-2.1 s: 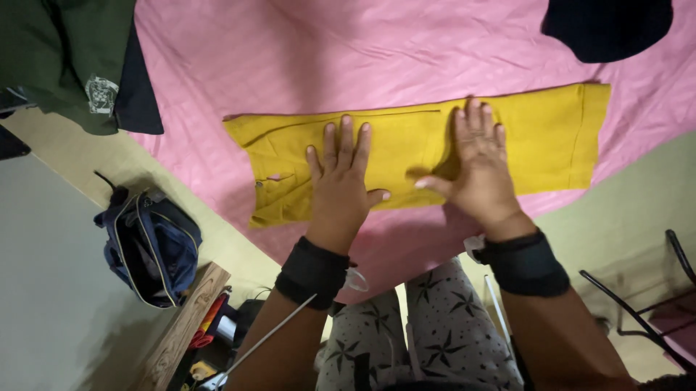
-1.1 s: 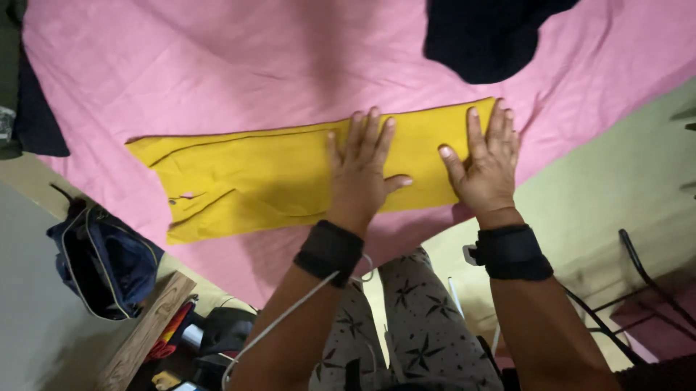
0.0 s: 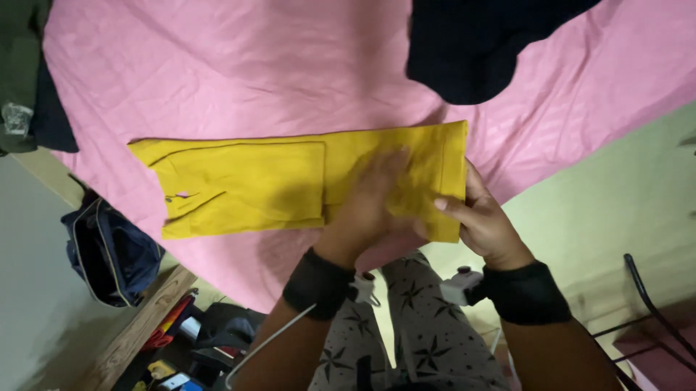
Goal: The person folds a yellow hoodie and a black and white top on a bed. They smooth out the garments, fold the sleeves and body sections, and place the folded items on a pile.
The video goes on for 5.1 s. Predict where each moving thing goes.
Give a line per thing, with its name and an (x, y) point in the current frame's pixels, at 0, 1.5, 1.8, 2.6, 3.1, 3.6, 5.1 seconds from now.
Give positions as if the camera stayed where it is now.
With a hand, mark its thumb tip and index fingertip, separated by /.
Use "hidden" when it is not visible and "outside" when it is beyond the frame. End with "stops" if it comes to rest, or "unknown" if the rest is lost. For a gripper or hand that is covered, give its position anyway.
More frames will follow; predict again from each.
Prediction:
yellow top: (315, 182) (259, 162) (260, 164) (261, 162) (259, 160) (249, 163) (292, 181)
left hand: (426, 242)/(406, 154) (294, 164)/(269, 132) (294, 165)/(269, 132) (284, 162)/(258, 128) (283, 158)/(257, 126) (324, 168)/(295, 122) (339, 162)/(344, 140)
right hand: (438, 200)/(444, 148) (387, 118)/(367, 103) (385, 116)/(371, 108) (392, 147)/(391, 125) (390, 165)/(388, 164) (372, 146)/(371, 96) (357, 221)/(371, 166)

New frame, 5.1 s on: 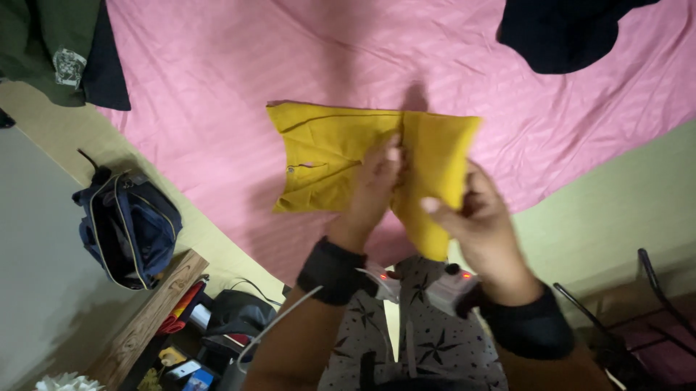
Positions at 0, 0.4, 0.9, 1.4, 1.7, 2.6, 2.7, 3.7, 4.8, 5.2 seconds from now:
yellow top: (381, 163) (370, 161) (365, 174) (363, 171) (366, 172) (375, 165) (376, 162) (366, 151) (377, 149) (370, 147)
left hand: (397, 155)/(397, 136) (289, 140)/(334, 131) (325, 172)/(336, 170) (325, 158)/(322, 163) (317, 145)/(317, 154) (318, 180)/(313, 176) (341, 195)/(339, 184) (324, 168)/(342, 174) (352, 200)/(341, 190) (349, 197)/(338, 189)
right hand: (429, 203)/(439, 153) (361, 224)/(353, 193) (425, 176)/(430, 157) (398, 181)/(409, 139) (383, 194)/(399, 139) (423, 196)/(421, 186) (422, 188)/(420, 186) (387, 187)/(387, 163) (441, 180)/(442, 165) (420, 177)/(421, 174)

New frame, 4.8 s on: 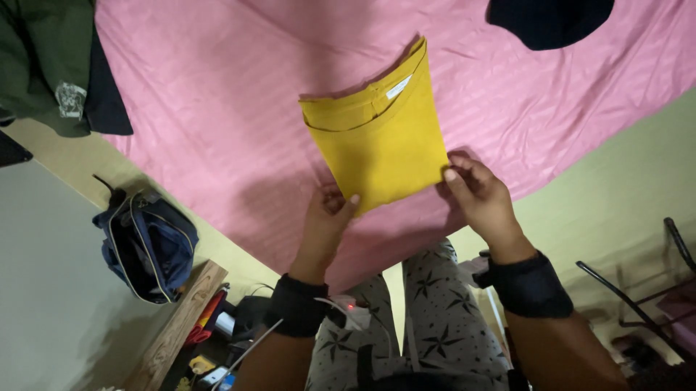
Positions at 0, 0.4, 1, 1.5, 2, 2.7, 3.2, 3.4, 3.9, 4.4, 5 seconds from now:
yellow top: (381, 141) (373, 139) (372, 143) (365, 141) (370, 144) (380, 163) (428, 186) (513, 146) outside outside outside
left hand: (354, 196)/(343, 185) (352, 192)/(341, 183) (366, 196)/(338, 177) (356, 199)/(327, 181) (341, 198)/(327, 189) (334, 189)/(338, 179) (376, 201)/(381, 178) (458, 160)/(464, 130) (681, 10)/outside outside outside
right hand: (448, 174)/(450, 157) (426, 170)/(427, 167) (401, 186)/(423, 162) (408, 187)/(416, 176) (418, 173)/(421, 163) (421, 170)/(416, 150) (477, 199)/(468, 168) (559, 171)/(556, 139) outside outside (674, 18)/(660, 22)

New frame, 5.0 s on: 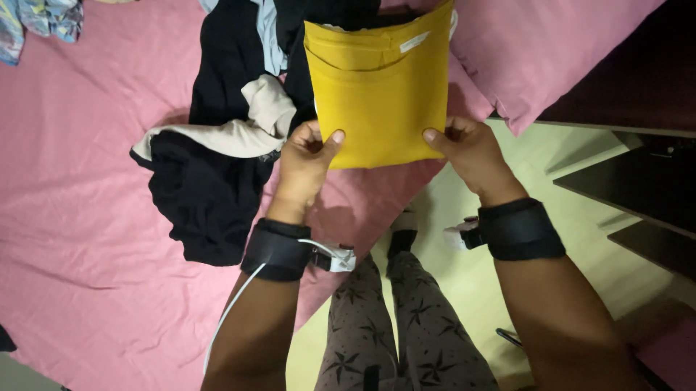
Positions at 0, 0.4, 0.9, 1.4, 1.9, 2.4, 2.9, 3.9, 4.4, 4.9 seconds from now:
yellow top: (381, 93) (385, 101) (379, 107) (379, 107) (379, 107) (372, 107) (357, 119) hidden hidden hidden
black and cream lace-trimmed top: (212, 168) (212, 168) (212, 168) (212, 168) (212, 168) (212, 168) (212, 168) (186, 115) (60, 229) hidden
left hand: (341, 134)/(340, 130) (346, 143)/(344, 137) (337, 121)/(323, 94) (378, 137)/(371, 100) (321, 176)/(311, 162) (318, 172)/(324, 159) (335, 165)/(334, 160) (282, 170)/(254, 148) (38, 325)/(66, 326) outside
right hand: (428, 132)/(427, 130) (425, 141)/(427, 137) (425, 111)/(431, 77) (388, 134)/(392, 94) (451, 148)/(463, 112) (445, 166)/(440, 158) (439, 163)/(442, 149) (405, 200)/(404, 181) (430, 227)/(421, 202) (468, 331)/(456, 293)

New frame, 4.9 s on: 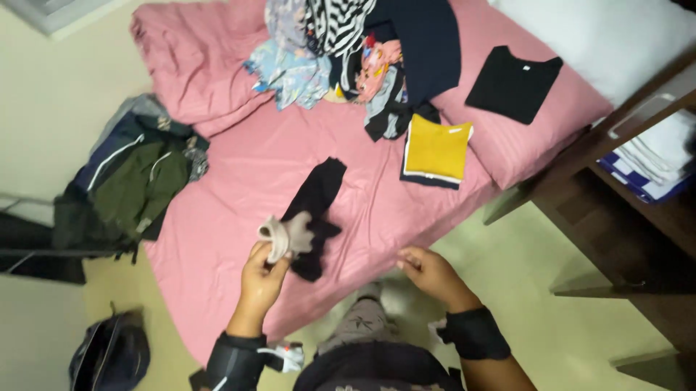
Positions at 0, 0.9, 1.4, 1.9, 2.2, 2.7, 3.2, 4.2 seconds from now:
black and cream lace-trimmed top: (307, 223) (316, 312) (286, 333) (257, 315) (266, 299) (275, 299) (273, 291) (282, 278)
left hand: (289, 255)/(287, 247) (258, 328)/(263, 311) (235, 341)/(241, 320) (211, 328)/(204, 310) (218, 310)/(205, 302) (203, 314)/(192, 312) (175, 299)/(174, 288) (182, 284)/(183, 280)
right hand: (400, 265)/(400, 255) (333, 308)/(324, 290) (270, 331)/(259, 276) (237, 316)/(227, 308) (253, 293)/(246, 284) (312, 256)/(310, 245) (329, 248)/(325, 238) (355, 249)/(360, 244)

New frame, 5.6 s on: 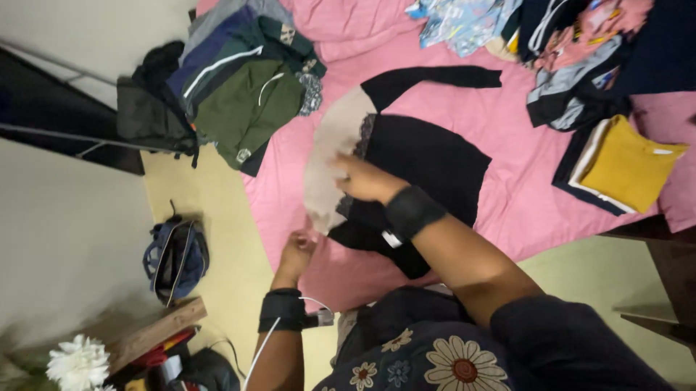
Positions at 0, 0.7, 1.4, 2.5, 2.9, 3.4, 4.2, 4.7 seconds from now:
black and cream lace-trimmed top: (402, 165) (395, 179) (390, 179) (441, 178) (445, 177) (433, 155) (441, 156) (442, 165)
left hand: (311, 243)/(301, 234) (360, 245)/(357, 243) (373, 274)/(381, 246) (360, 275)/(357, 264) (348, 233)/(344, 228) (339, 176)/(328, 163) (332, 158)/(331, 156) (337, 178)/(331, 177)
right hand: (336, 185)/(328, 163) (451, 236)/(453, 233) (447, 236)/(453, 229) (504, 268)/(501, 262) (509, 263)/(513, 255) (504, 209)/(511, 208) (529, 209)/(527, 216) (518, 220)/(524, 229)

